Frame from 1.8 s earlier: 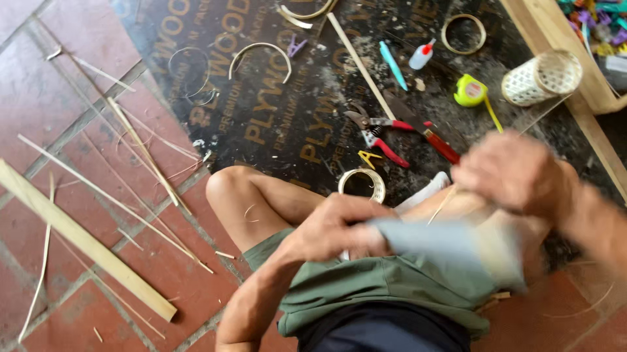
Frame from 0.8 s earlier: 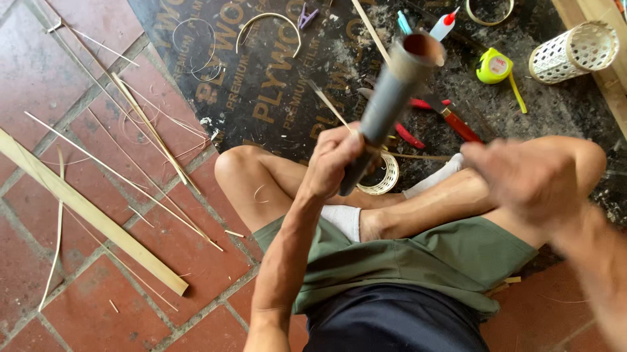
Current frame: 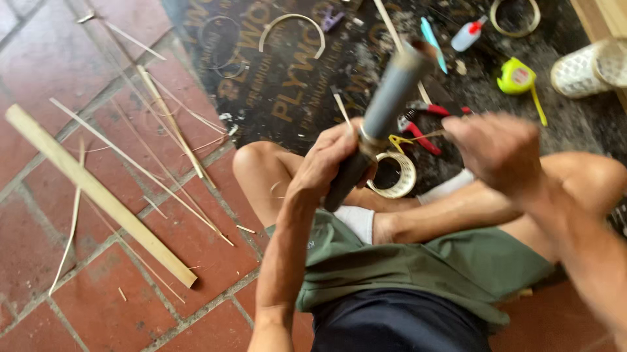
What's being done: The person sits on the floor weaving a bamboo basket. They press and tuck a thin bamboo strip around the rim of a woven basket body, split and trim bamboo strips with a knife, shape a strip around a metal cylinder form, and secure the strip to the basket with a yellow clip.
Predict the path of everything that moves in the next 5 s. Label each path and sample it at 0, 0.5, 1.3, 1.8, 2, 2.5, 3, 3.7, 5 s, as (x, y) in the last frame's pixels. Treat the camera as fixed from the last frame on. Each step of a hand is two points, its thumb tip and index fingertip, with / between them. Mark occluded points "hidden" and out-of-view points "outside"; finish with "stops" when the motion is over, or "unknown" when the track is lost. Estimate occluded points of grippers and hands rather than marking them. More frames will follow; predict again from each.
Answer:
gray metal pipe: (377, 127) (334, 120) (296, 159) (207, 163) (201, 173) (292, 151) (224, 254) (245, 277) (245, 277)
thin bamboo strip: (416, 138) (464, 156) (368, 118) (340, 131) (327, 133) (300, 98) hidden hidden hidden
long pale bamboo strip: (143, 171) (143, 171) (143, 171) (143, 171) (143, 171) (143, 171) (143, 171) (143, 171) (160, 190)
left hand: (350, 134)/(376, 136) (331, 131)/(307, 104) (307, 175)/(323, 160) (221, 181)/(264, 160) (215, 187)/(264, 164) (305, 162)/(316, 164) (242, 243)/(237, 254) (191, 198)/(196, 201) (206, 205)/(196, 209)
right hand: (450, 129)/(447, 125) (511, 35)/(500, 62) (481, 40)/(473, 53) (472, 69)/(452, 85) (430, 42)/(419, 62) (289, 13)/(294, 31) (193, 51)/(203, 63) (352, 99)/(348, 93) (283, 199)/(277, 194)

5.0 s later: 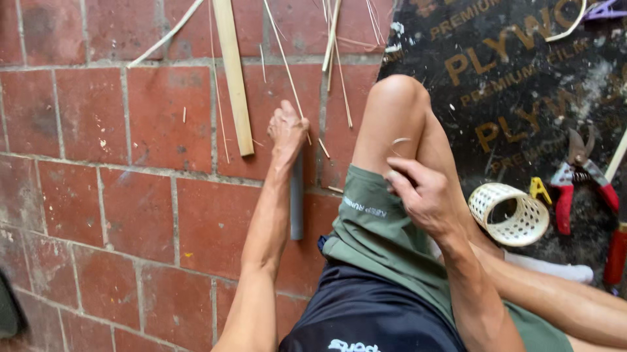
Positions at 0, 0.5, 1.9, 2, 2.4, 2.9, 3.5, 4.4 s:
gray metal pipe: (296, 194) (296, 194) (296, 194) (296, 194) (296, 194) (296, 194) (293, 184) (531, 180)
long pale bamboo strip: (286, 66) (302, 77) (584, 235) (583, 230) (527, 200) (491, 102) (552, 218) outside
red-handled knife: hidden hidden outside outside outside (618, 209) outside outside
left hand: (305, 110)/(294, 105) (316, 113)/(318, 107) (311, 190)/(310, 194) (307, 187)/(307, 191) (302, 189)/(298, 194) (359, 182)/(364, 180) (305, 191)/(288, 181) (489, 199)/(487, 214)
right hand: (392, 173)/(388, 162) (560, 184)/(562, 174) outside outside outside (571, 196)/(610, 177) outside outside

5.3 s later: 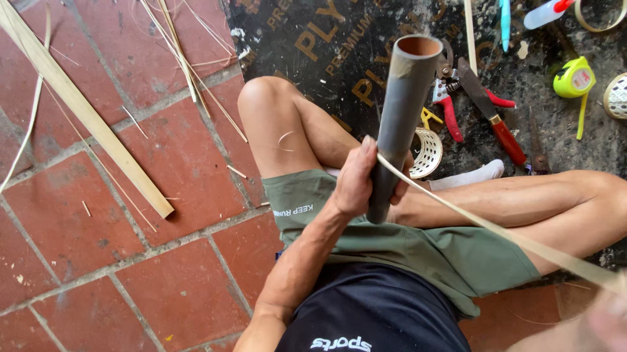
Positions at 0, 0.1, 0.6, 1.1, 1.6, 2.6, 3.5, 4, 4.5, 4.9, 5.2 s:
gray metal pipe: (398, 127) (406, 134) (513, 276) (387, 48) (510, 220) (416, 62) (354, 108) (191, 194) (202, 220) stops
long pale bamboo strip: (495, 230) (510, 196) (504, 134) (458, 42) (487, 125) (439, 65) (355, 113) (277, 23) (264, 108) (284, 164) (141, 172)
left hand: (365, 139)/(408, 165) (369, 154)/(410, 181) (430, 237)/(428, 236) (373, 42)/(393, 79) (435, 194)/(427, 193) (401, 88)/(377, 99) (343, 110)/(363, 133) (206, 192)/(199, 206) (236, 132)/(238, 115) (246, 135)/(253, 131) (108, 195)/(119, 183)
right hand: outside/(604, 278) outside/(617, 225) outside/(526, 4) (577, 32)/(532, 47) (508, 7)/outside (539, 81)/(523, 76) (413, 24)/(392, 34) outside/(336, 2) (301, 56)/(297, 74) (258, 106)/(261, 98) outside

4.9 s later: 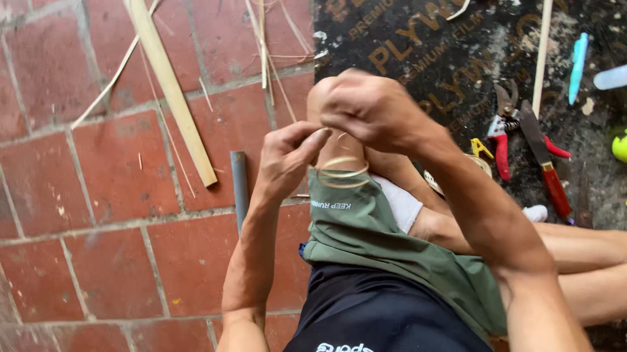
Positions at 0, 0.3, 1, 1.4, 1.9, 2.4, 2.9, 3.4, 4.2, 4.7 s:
long pale bamboo strip: (341, 168) (212, 145) (367, 70) (349, 59) (355, 49) (280, 85) (276, 104) (421, 97) (483, 128) (410, 195)
red-handled pruning shears: (509, 127) (509, 127) (508, 122) (517, 100) (479, 84) (309, 96) (428, 65) (446, 102) stops
short flat bamboo stick: (542, 57) (542, 57) (542, 57) (548, 27) (603, 113) stops
left hand: (311, 135)/(317, 133) (181, 158)/(192, 150) (324, 74)/(336, 67) (339, 81)/(341, 69) (345, 68)/(346, 55) (263, 97)/(267, 88) (248, 88)/(254, 75) (351, 101)/(372, 103) (409, 153)/(420, 154) (342, 130)/(360, 129)
right hand: (336, 111)/(340, 104) (392, 2)/outside (503, 140)/(517, 121) (509, 123)/(534, 102) (474, 95)/(476, 54) (318, 109)/(300, 91) (429, 88)/(435, 51) (419, 132)/(424, 119) (498, 168)/(516, 156) (538, 181)/(547, 159)

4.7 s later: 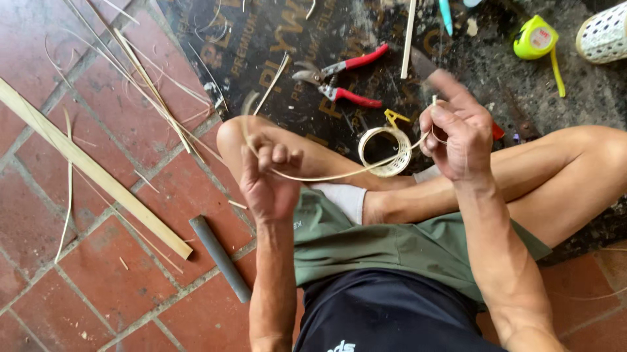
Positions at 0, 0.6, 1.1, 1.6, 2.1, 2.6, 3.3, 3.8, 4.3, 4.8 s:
long pale bamboo strip: (333, 177) (293, 190) (278, 149) (356, 220) (367, 243) (370, 247) (397, 201) (387, 182) (396, 202) (413, 231)
red-handled knife: (446, 86) (446, 86) (456, 119) (468, 158) (428, 214) (430, 227) (412, 223) (404, 214) (404, 216) (404, 207)
left hand: (249, 150)/(263, 142) (351, 189)/(357, 175) (257, 183)/(253, 170) (335, 151)/(347, 141) (381, 180)/(393, 173) (390, 205)/(397, 195) (380, 182)/(379, 170) (368, 163)/(366, 154) (376, 174)/(368, 164) (369, 165)/(364, 157)
right hand: (433, 109)/(428, 86) (374, 156)/(373, 128) (432, 87)/(445, 70) (479, 138)/(451, 123) (452, 224)/(417, 186) (449, 241)/(420, 206) (429, 217)/(396, 173) (412, 200)/(387, 164) (415, 216)/(388, 176) (415, 232)/(390, 184)

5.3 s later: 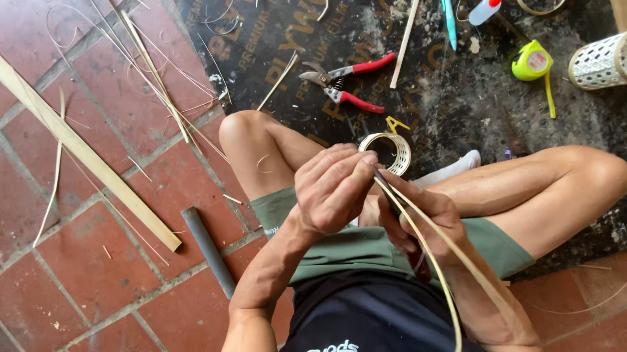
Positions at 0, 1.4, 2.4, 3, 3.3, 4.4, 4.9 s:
long pale bamboo strip: (411, 223) (410, 212) (298, 93) (376, 71) (504, 142) (451, 207) (454, 203)
red-handled knife: (400, 215) (404, 215) (439, 51) (459, 95) stops
curved split bamboo strip: hidden hidden (312, 87) (278, 57) (257, 72) hidden hidden
left hand: (372, 163)/(368, 156) (376, 139)/(375, 126) (322, 158)/(332, 157) (358, 87)/(357, 82) (298, 59)/(293, 53) (371, 165)/(372, 156) (382, 155)/(379, 142)
right hand: (411, 221)/(382, 175) (395, 191)/(386, 146) (435, 56)/(448, 14) (384, 57)/(385, 67) (486, 83)/(476, 79) (430, 152)/(420, 146) (426, 152)/(415, 145)

